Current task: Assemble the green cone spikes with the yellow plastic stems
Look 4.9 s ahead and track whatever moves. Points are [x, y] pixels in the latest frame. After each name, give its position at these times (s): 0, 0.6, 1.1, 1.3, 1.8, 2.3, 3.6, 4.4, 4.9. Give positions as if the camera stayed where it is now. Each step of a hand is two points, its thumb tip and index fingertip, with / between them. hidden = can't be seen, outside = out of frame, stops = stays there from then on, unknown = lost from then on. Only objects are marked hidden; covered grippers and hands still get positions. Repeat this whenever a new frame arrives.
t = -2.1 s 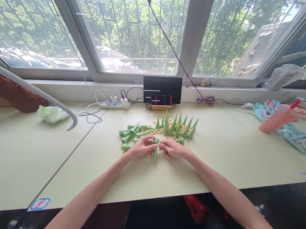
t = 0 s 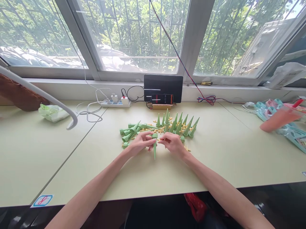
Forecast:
green cone spike: [155, 144] [156, 146] [156, 144] [156, 144] [157, 145] [158, 146] [157, 146] [157, 150] [158, 146]
yellow plastic stem: [159, 141] [160, 141] [159, 138] [160, 138] [160, 140] [162, 142] [161, 141] [161, 147] [161, 144]
left hand: [156, 140]/[155, 137] [158, 142]/[158, 138] [158, 140]/[157, 136] [159, 140]/[157, 136] [160, 142]/[159, 138] [161, 144]/[160, 139] [159, 142]/[158, 138] [160, 146]/[160, 144] [159, 141]/[159, 138]
right hand: [158, 141]/[161, 143] [160, 141]/[163, 144] [160, 137]/[163, 141] [160, 136]/[163, 141] [160, 136]/[164, 143] [161, 138]/[167, 144] [162, 143]/[161, 145] [161, 147]/[163, 151] [160, 142]/[163, 147]

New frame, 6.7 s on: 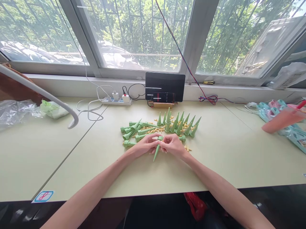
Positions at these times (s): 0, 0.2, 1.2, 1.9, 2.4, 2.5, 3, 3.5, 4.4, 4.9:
green cone spike: [158, 148] [158, 148] [158, 147] [156, 142] [157, 145] stops
left hand: [161, 141]/[165, 137] [161, 141]/[165, 136] [161, 141]/[164, 137] [158, 136]/[158, 133] [157, 138]/[159, 136] [157, 138]/[159, 135] [151, 138]/[159, 140] [154, 136]/[159, 135] stops
right hand: [159, 143]/[165, 148] [159, 143]/[165, 148] [158, 143]/[165, 148] [165, 132]/[167, 143] [158, 142]/[164, 149] [158, 142]/[160, 146] [159, 141]/[165, 148] [160, 142]/[162, 149] [187, 142]/[187, 144] [185, 148]/[184, 151]

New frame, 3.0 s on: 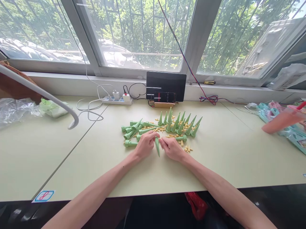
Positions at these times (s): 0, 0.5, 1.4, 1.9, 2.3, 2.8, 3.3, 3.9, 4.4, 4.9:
yellow plastic stem: hidden hidden hidden [181, 144] [176, 139] [162, 131] [161, 135] [162, 135] [161, 133] [163, 132]
left hand: [152, 137]/[159, 139] [155, 135]/[160, 135] [157, 136]/[161, 136] [157, 136]/[160, 134] [157, 136]/[160, 135] [161, 140]/[162, 137] [162, 139]/[163, 140] [161, 138]/[163, 139] [160, 136]/[163, 138] [158, 134]/[159, 135]
right hand: [160, 140]/[166, 148] [160, 142]/[163, 149] [188, 142]/[187, 144] [186, 148]/[185, 151] [179, 140]/[178, 144] [164, 133]/[160, 133] [163, 136]/[162, 137] [163, 135]/[163, 137] [163, 135]/[162, 135] [165, 134]/[164, 135]

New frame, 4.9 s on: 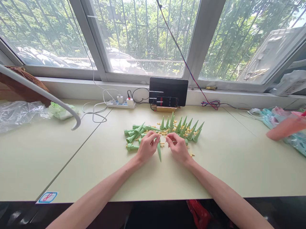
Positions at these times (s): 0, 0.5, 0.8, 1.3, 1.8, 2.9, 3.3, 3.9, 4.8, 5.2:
yellow plastic stem: [165, 136] [165, 136] [165, 137] [165, 137] [165, 138] [162, 141] stops

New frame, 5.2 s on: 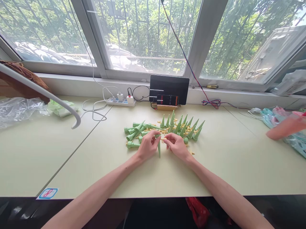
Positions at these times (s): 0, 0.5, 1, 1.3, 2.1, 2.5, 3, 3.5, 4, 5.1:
left hand: [160, 137]/[161, 136] [163, 142]/[164, 135] stops
right hand: [164, 139]/[165, 140] [165, 137]/[166, 141] [165, 137]/[167, 143] [165, 137]/[165, 141] [164, 138]/[165, 140] [165, 137]/[166, 142] [164, 138]/[166, 140] [165, 138]/[165, 140] [166, 135]/[169, 146] [165, 136]/[167, 143]

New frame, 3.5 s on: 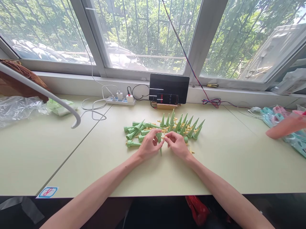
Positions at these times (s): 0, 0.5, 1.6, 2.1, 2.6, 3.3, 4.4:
right hand: [164, 137]/[165, 140] [166, 135]/[169, 145] [165, 135]/[167, 142] [164, 137]/[167, 144] [164, 137]/[165, 142] [165, 135]/[171, 146] [165, 137]/[169, 145]

